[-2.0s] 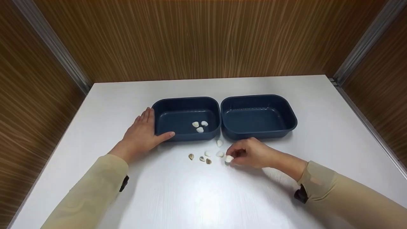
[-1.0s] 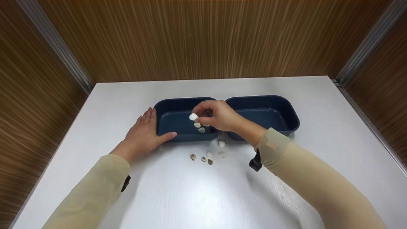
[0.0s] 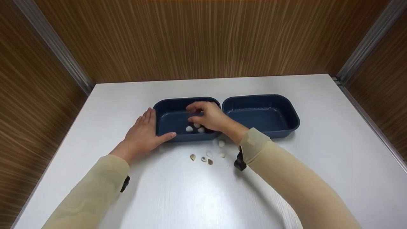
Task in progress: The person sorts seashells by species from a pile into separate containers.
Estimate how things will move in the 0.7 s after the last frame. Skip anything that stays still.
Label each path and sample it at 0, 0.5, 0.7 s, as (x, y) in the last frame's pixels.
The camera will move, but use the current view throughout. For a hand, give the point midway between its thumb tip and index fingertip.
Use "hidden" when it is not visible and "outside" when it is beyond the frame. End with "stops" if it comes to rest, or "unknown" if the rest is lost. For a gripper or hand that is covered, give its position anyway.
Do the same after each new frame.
right hand: (192, 113) (202, 117) (208, 122)

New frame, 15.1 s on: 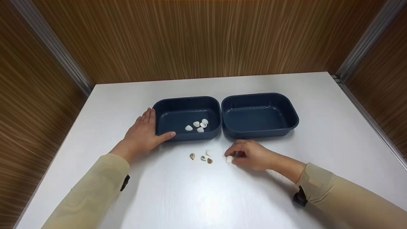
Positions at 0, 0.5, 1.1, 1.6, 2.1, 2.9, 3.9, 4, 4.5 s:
white seashell: (230, 159) (229, 159) (229, 160) (229, 161) (229, 161) (229, 162) (229, 162) (228, 160) (220, 137)
right hand: (233, 157) (233, 157) (233, 158) (232, 160) (232, 161) (232, 163) (233, 161) (232, 159) (224, 138)

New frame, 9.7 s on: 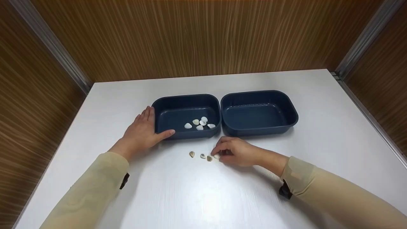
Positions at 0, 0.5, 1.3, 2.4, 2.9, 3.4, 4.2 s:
right hand: (220, 156) (225, 160) (225, 161) (227, 161) (226, 161) (228, 161) (219, 150)

